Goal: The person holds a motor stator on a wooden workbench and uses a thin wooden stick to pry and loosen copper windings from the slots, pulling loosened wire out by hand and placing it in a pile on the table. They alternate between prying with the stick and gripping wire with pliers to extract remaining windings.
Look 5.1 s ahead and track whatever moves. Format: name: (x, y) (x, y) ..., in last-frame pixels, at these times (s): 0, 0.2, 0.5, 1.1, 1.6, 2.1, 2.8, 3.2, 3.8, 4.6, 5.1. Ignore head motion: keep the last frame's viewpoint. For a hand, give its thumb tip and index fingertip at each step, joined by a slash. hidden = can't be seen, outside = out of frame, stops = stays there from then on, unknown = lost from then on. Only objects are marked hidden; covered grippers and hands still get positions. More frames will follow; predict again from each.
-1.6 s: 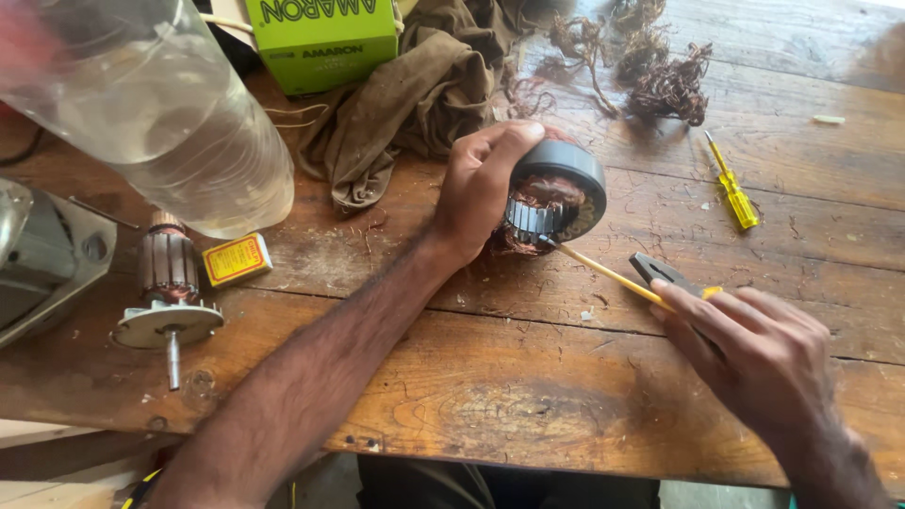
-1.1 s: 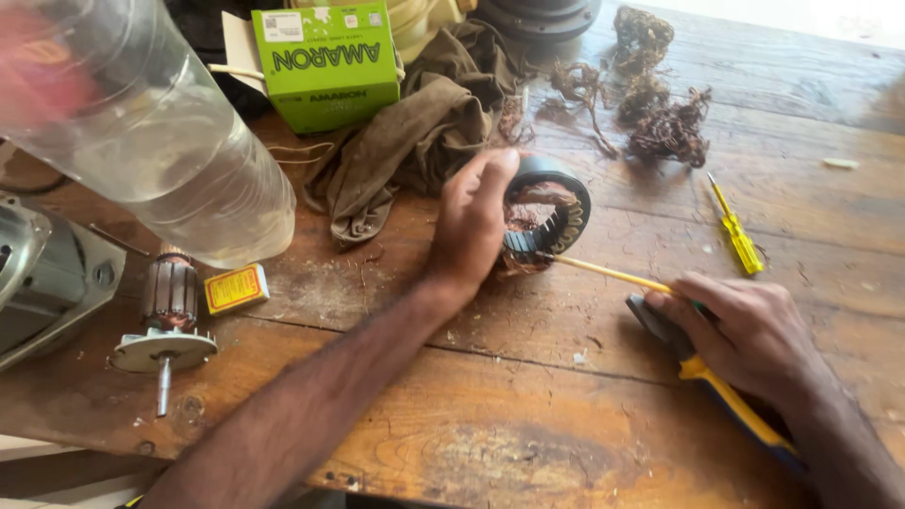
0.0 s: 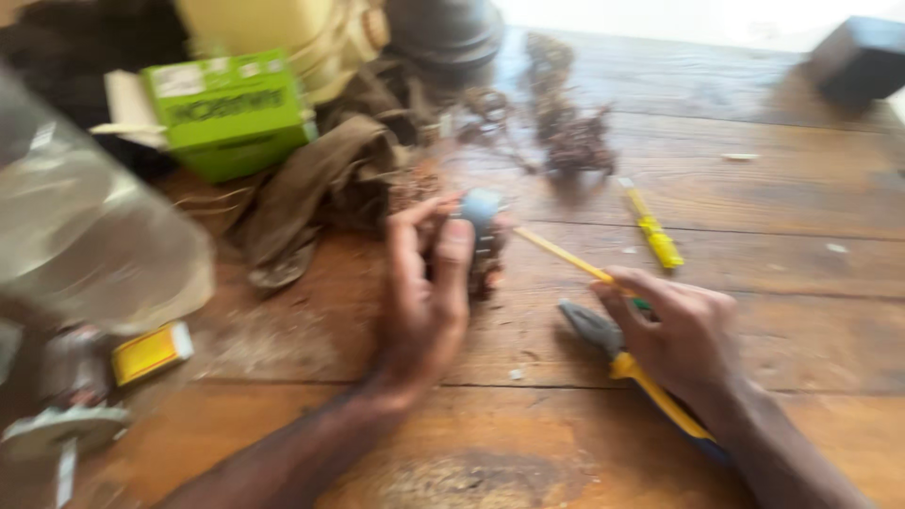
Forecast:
grey motor stator with copper windings: (474, 240) (471, 241) (479, 259) (488, 255) (497, 253) (500, 254) (497, 253) (496, 253) (499, 251) (492, 250) (502, 286)
green-handled screwdriver with yellow shaft: (594, 271) (586, 277) (627, 264) (655, 277) stops
left hand: (459, 229)/(459, 208) (441, 215)/(450, 199) (449, 225)/(469, 208) (463, 226)/(481, 206) (473, 227)/(485, 201) (467, 229)/(482, 207) (468, 225)/(480, 203) (467, 224)/(480, 203) (469, 223)/(481, 202) (468, 221)/(483, 205) (486, 243)/(491, 240)
right hand: (598, 292)/(609, 273) (596, 300)/(603, 285) (640, 279)/(650, 271) (528, 337)/(519, 297) (508, 309)/(504, 276) (520, 310)/(521, 280) (514, 326)/(501, 286) (531, 302)/(531, 293) (510, 288)/(509, 270) (512, 301)/(507, 279) (502, 344)/(518, 326)

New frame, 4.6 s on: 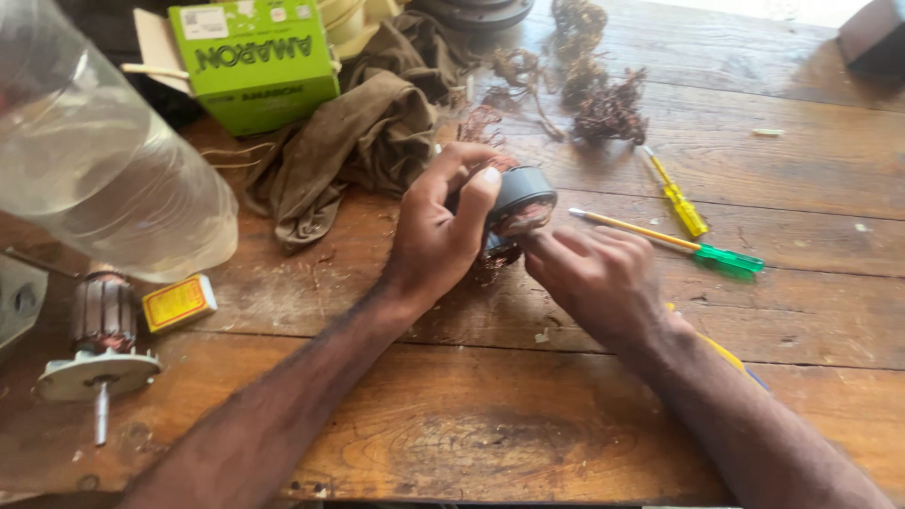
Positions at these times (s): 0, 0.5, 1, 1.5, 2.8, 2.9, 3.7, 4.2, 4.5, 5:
grey motor stator with copper windings: (512, 209) (520, 245) (515, 243) (515, 244) (525, 292) (527, 292) (532, 273) (536, 280) (537, 278) (535, 288)
pliers with yellow and blue handles: (682, 322) (682, 322) (682, 322) (682, 322) (675, 356) (702, 374) (636, 337) (645, 325) (647, 334) (637, 349)
left hand: (491, 177)/(505, 163) (509, 198)/(512, 198) (504, 196)/(508, 192) (510, 201)/(512, 195) (528, 243)/(533, 247) (531, 241)/(538, 249) (530, 216)/(539, 225) (543, 223)/(547, 225) (550, 228)/(555, 226) (550, 243)/(553, 241)
right hand: (527, 262)/(524, 239) (516, 303)/(533, 286) (517, 291)/(519, 275) (519, 293)/(520, 277) (683, 399)/(713, 382) (704, 408)/(723, 410) (719, 354)/(660, 317) (700, 332)/(697, 319) (709, 341)/(686, 333) (701, 383)/(679, 353)

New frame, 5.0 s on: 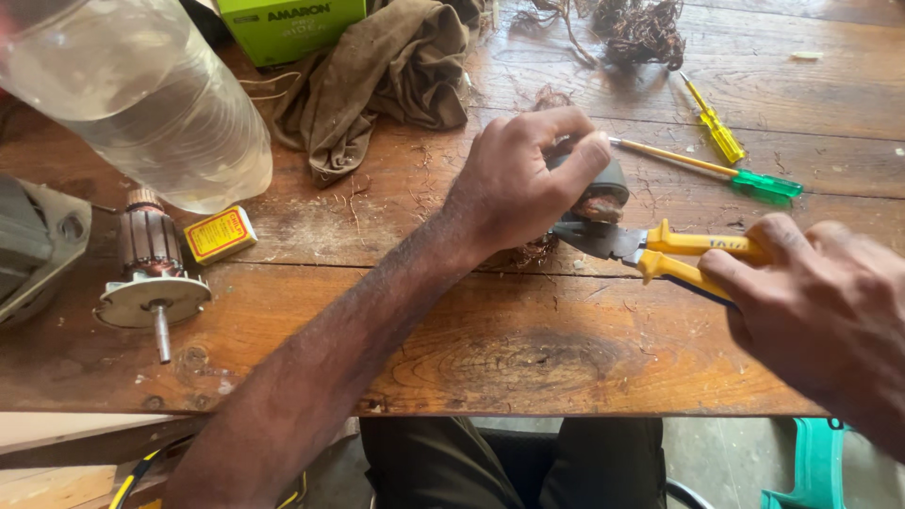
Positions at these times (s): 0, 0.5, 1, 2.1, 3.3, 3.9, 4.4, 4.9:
grey motor stator with copper windings: (577, 197) (580, 192) (567, 188) (567, 190) (571, 190) (556, 191) (561, 190) (565, 187)
pliers with yellow and blue handles: (673, 257) (667, 275) (666, 282) (626, 298) (618, 297) (630, 282) (620, 274) (613, 274)
left hand: (596, 147)/(595, 151) (609, 149)/(600, 154) (595, 146)/(579, 157) (595, 155)/(579, 159) (587, 145)/(575, 160) (564, 136)/(561, 150) (570, 139)/(559, 150) (571, 135)/(569, 150)
right hand: (735, 286)/(714, 260) (695, 319)/(700, 301) (688, 347)/(676, 289) (635, 362)/(611, 325) (620, 356)/(602, 340) (650, 351)/(640, 290) (649, 323)/(648, 288) (609, 334)/(605, 335)

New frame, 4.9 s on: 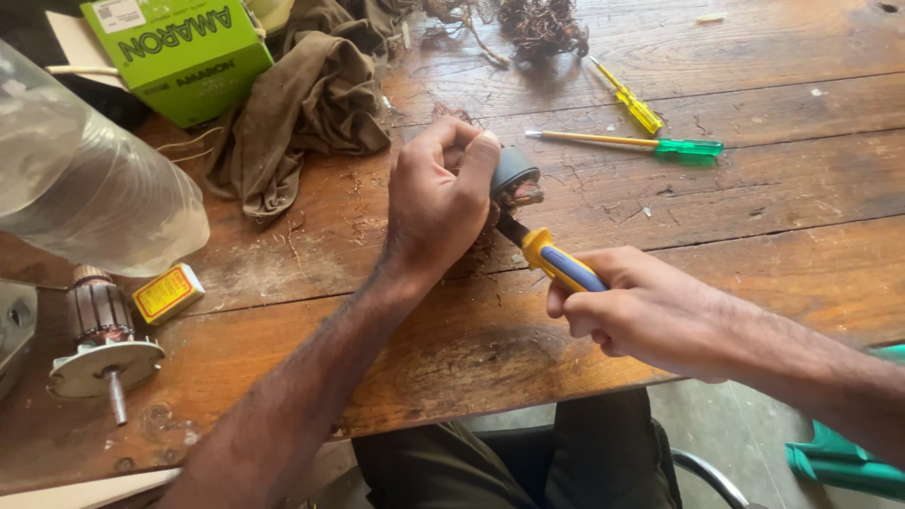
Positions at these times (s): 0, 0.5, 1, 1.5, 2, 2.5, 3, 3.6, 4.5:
grey motor stator with copper windings: (495, 187) (487, 190) (485, 189) (483, 186) (482, 191) (486, 187) (481, 198) (502, 190) (517, 179)
pliers with yellow and blue handles: (554, 260) (549, 257) (555, 249) (544, 247) (536, 252) (538, 236) (639, 271) (684, 209) (684, 209)
left hand: (487, 138)/(493, 151) (480, 134)/(482, 147) (472, 140)/(475, 149) (465, 137)/(473, 149) (458, 140)/(467, 152) (465, 135)/(476, 146) (468, 145)/(475, 155) (479, 134)/(473, 157) (498, 140)/(498, 155)
right hand: (563, 318)/(563, 319) (564, 315)/(554, 311) (601, 291)/(607, 271) (564, 291)/(596, 313) (553, 300)/(576, 319) (563, 272)/(583, 285) (657, 321)/(628, 293) (529, 235)/(534, 119) (517, 193)/(512, 122)

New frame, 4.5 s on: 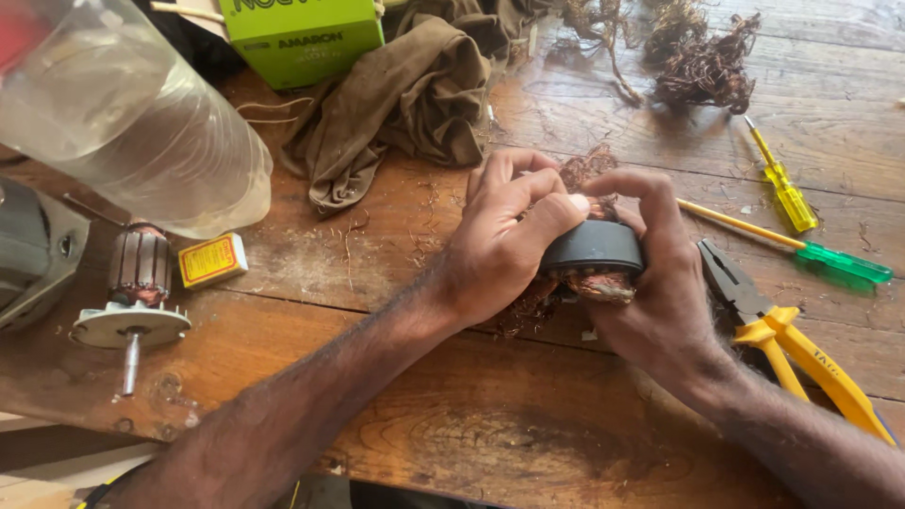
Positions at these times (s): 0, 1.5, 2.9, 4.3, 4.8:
grey motor stator with copper windings: (583, 254) (555, 267) (551, 277) (525, 279) (525, 279)
left hand: (573, 207)/(569, 217) (512, 204)/(526, 218) (528, 266)/(538, 249) unknown
right hand: (578, 268)/(597, 188) (621, 290)/(593, 181) (597, 288)/(579, 175) (552, 296)/(571, 187) (553, 290)/(572, 188)

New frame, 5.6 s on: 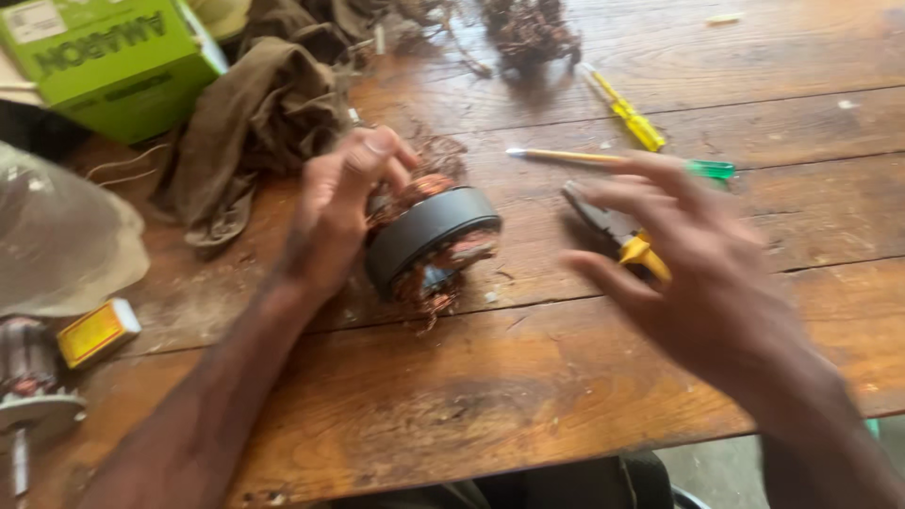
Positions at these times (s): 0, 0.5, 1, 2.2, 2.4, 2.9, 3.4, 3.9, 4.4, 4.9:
grey motor stator with copper windings: (433, 240) (440, 240) (438, 254) (429, 243) (419, 225) (407, 205) (418, 207) (431, 199) (444, 202) (451, 197)
pliers with yellow and blue handles: (648, 259) (659, 259) (496, 386) (457, 354) (461, 312) (449, 265) (629, 315) (646, 242) stops
left hand: (368, 152)/(399, 193) (412, 215)/(430, 224) (417, 228)/(417, 254) (406, 209)/(423, 236) (390, 183)/(423, 219) (370, 162)/(417, 188) (379, 180)/(420, 180) (394, 174)/(427, 177) (407, 171)/(428, 149) (417, 170)/(438, 147)
right hand: (574, 273)/(590, 203) (684, 301)/(706, 296) (543, 463)/(490, 435) (442, 371)/(455, 388) (439, 330)/(472, 368) (471, 298)/(511, 311) (621, 359)/(625, 339) (624, 268)/(647, 237) (473, 253)/(483, 238) (483, 244)/(491, 231)

